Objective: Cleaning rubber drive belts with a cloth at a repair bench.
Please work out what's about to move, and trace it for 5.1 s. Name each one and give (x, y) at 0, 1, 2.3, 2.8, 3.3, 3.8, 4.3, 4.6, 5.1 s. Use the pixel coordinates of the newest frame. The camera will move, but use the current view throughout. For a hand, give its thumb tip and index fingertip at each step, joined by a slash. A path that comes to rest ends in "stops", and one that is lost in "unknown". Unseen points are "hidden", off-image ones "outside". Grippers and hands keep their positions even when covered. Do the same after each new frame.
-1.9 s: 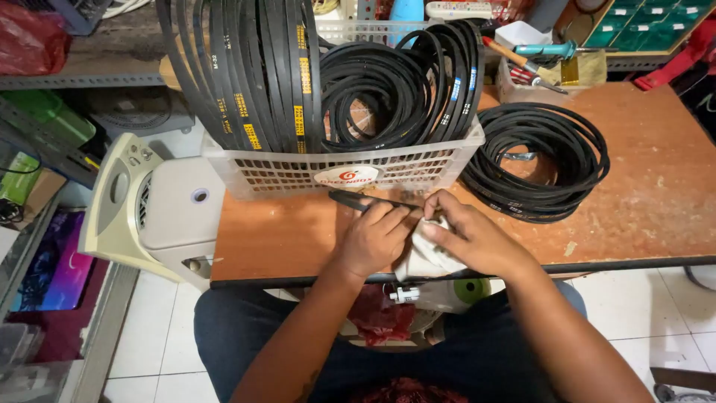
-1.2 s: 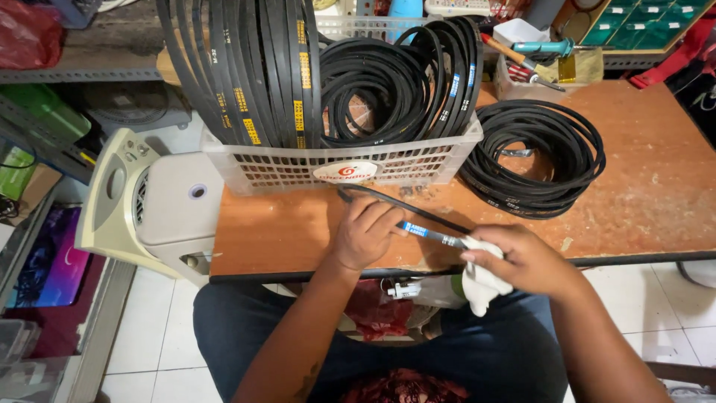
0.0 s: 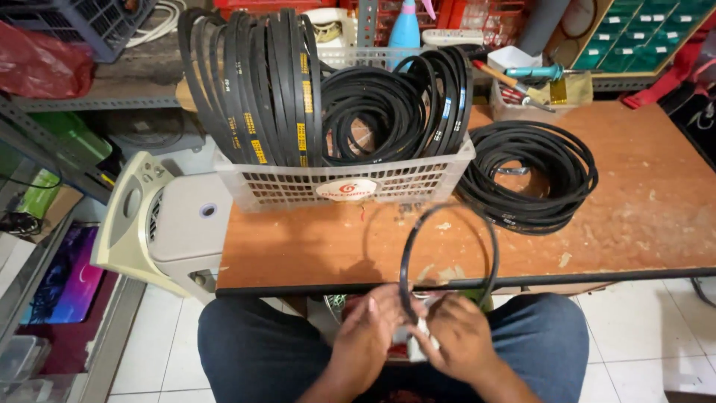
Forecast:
black rubber V-belt with blue label: (450, 263) (433, 251) (450, 253) (403, 263) (454, 260) (419, 239) (428, 239) (437, 255) (423, 236)
white cleaning cloth: (420, 339) (446, 297) (430, 304) (427, 309) (422, 323) (420, 324) (427, 297) (420, 302) (410, 316)
left hand: (372, 303)/(406, 291) (357, 289)/(372, 310) (380, 287)/(390, 306) (316, 264)/(343, 290) (383, 308)/(395, 328) (375, 313)/(405, 328) (339, 303)/(383, 298) (358, 295)/(381, 309) (380, 311)/(396, 333)
right hand: (411, 329)/(427, 327) (464, 292)/(457, 292) (438, 304)/(440, 304) (428, 324)/(419, 321) (428, 327)/(421, 315) (425, 323)/(417, 314) (444, 297)/(432, 291) (443, 302)/(438, 304) (421, 321)/(414, 307)

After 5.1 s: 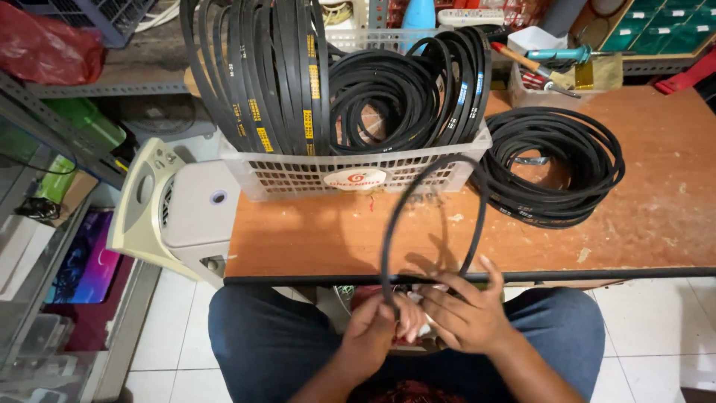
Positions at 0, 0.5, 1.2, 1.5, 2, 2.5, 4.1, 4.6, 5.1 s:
black rubber V-belt with blue label: (434, 233) (437, 232) (414, 221) (404, 235) (411, 235) (402, 234) (426, 237) (415, 232) (417, 220)
white cleaning cloth: (418, 313) (428, 301) (420, 313) (442, 281) (437, 289) (443, 292) (448, 283) (438, 301) (428, 309)
left hand: (388, 310)/(404, 332) (381, 311)/(416, 328) (376, 299)/(400, 314) (315, 265)/(337, 291) (324, 264)/(341, 286) (304, 251)/(324, 276) (337, 267)/(359, 283) (338, 268)/(370, 285) (354, 275)/(385, 292)
right hand: (430, 319)/(422, 305) (441, 308)/(431, 298) (425, 313)/(421, 295) (462, 282)/(454, 273) (453, 291)/(448, 283) (463, 294)/(459, 286) (456, 291)/(460, 281) (446, 303)/(453, 297) (438, 301)/(445, 295)

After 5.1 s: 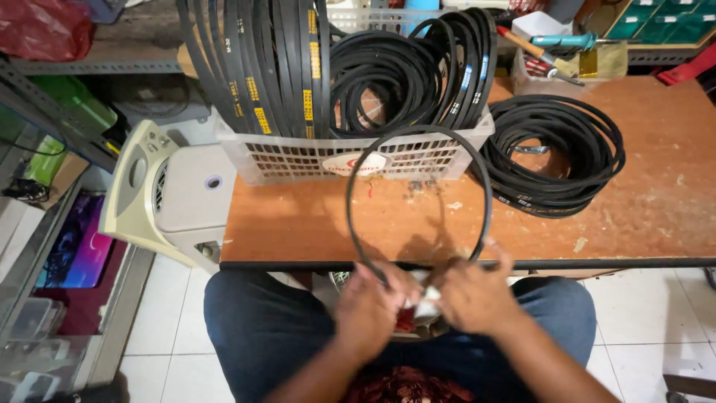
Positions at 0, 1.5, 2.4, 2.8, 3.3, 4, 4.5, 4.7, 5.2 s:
black rubber V-belt with blue label: (418, 207) (408, 215) (433, 211) (424, 209) (416, 201) (398, 216) (414, 225) (432, 219) (445, 206)
white cleaning cloth: (427, 297) (418, 308) (421, 304) (430, 296) (424, 299) (459, 277) (456, 287) (434, 303) (431, 309)
left hand: (354, 263)/(385, 279) (357, 269)/(376, 286) (373, 280)/(390, 291) (392, 273)/(399, 271) (355, 256)/(379, 271) (319, 240)/(319, 236) (306, 241)/(328, 263) (401, 289)/(401, 289) (371, 278)/(397, 293)
right hand: (438, 289)/(444, 283) (426, 293)/(433, 278) (429, 297)/(436, 280) (440, 289)/(446, 278) (430, 295)/(435, 276) (458, 281)/(465, 268) (454, 298)/(465, 286) (435, 303)/(451, 294) (428, 306)/(449, 300)

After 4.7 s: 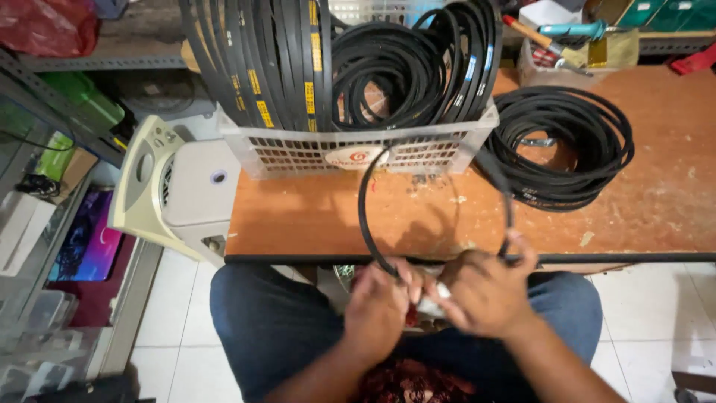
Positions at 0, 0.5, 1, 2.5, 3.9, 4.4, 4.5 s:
black rubber V-belt with blue label: (435, 210) (448, 198) (436, 199) (439, 204) (391, 202) (404, 198) (413, 191)
white cleaning cloth: (436, 296) (434, 301) (425, 301) (442, 277) (451, 262) (455, 263) (440, 266)
left hand: (404, 281)/(403, 281) (373, 269)/(399, 285) (346, 249)/(373, 269) (351, 239)/(394, 254) (291, 206)/(308, 234) (307, 206)/(329, 230) (341, 228)/(371, 245)
right hand: (437, 295)/(454, 286) (430, 298)/(451, 292) (427, 292)/(447, 287) (449, 277)/(460, 267) (456, 273)/(463, 259) (458, 267)/(466, 251) (449, 271)/(459, 259)

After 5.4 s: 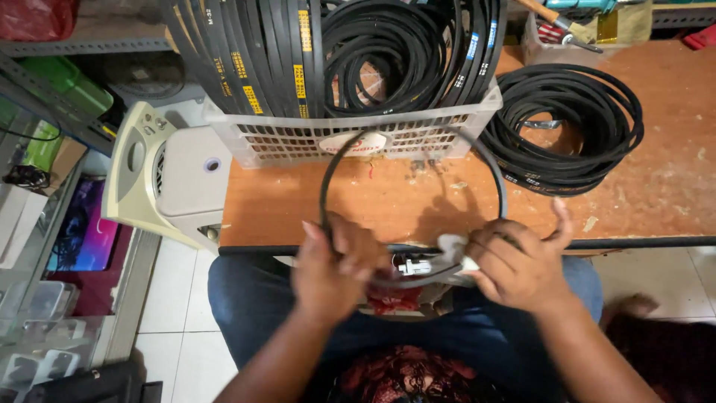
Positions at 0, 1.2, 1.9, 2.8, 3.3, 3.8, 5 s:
black rubber V-belt with blue label: (413, 204) (409, 181) (380, 188) (460, 232) (474, 230) (483, 232) (409, 175)
white cleaning cloth: (456, 255) (447, 238) (620, 203) (483, 242) (519, 188) (548, 161) (481, 173)
left hand: (314, 230)/(345, 255) (309, 199)/(337, 227) (346, 232)/(350, 263) (433, 284)/(432, 280) (418, 276)/(415, 287) (393, 296)/(405, 289) (359, 186)/(350, 184)
right hand: (464, 273)/(469, 255) (455, 244)/(459, 232) (669, 193)/(641, 180) (484, 270)/(503, 229) (523, 186)/(535, 182) (571, 138)/(563, 154) (496, 167)/(502, 155)

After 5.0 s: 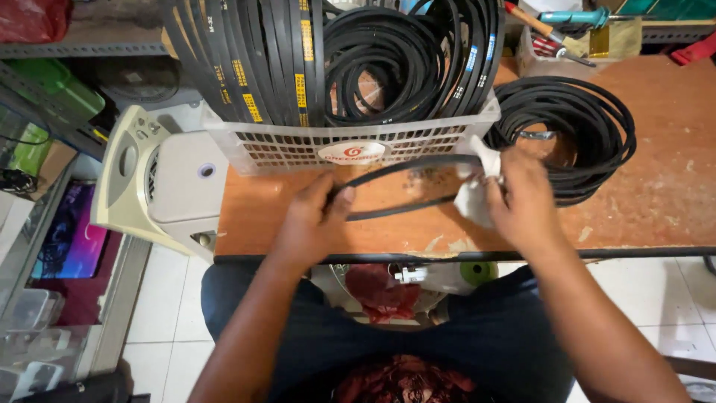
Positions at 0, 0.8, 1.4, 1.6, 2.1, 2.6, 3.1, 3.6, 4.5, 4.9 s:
black rubber V-belt with blue label: (405, 188) (413, 230) (421, 254) (408, 252) (394, 227) (600, 129) hidden hidden hidden hidden
white cleaning cloth: (477, 186) (471, 249) (495, 279) (494, 287) (504, 226) (614, 233) (545, 229) (474, 214) stops
black rubber V-belt with orange and white label: hidden hidden hidden hidden hidden hidden hidden hidden (392, 74) (416, 34)
left hand: (356, 199)/(346, 197) (381, 191)/(376, 158) (414, 229)/(400, 197) (348, 209)/(346, 199) (310, 215)/(323, 234) (337, 225)/(360, 208) (368, 221)/(349, 243) (414, 85)/(391, 101) (423, 101)/(419, 88) (381, 62)/(399, 77)
right hand: (491, 180)/(497, 168) (448, 212)/(462, 253) (451, 229)/(468, 274) (472, 219)/(461, 293) (515, 220)/(515, 193) (648, 196)/(637, 198) (543, 208)/(552, 214) (472, 217)/(477, 200) (477, 215)/(482, 202) (479, 216)/(482, 203)

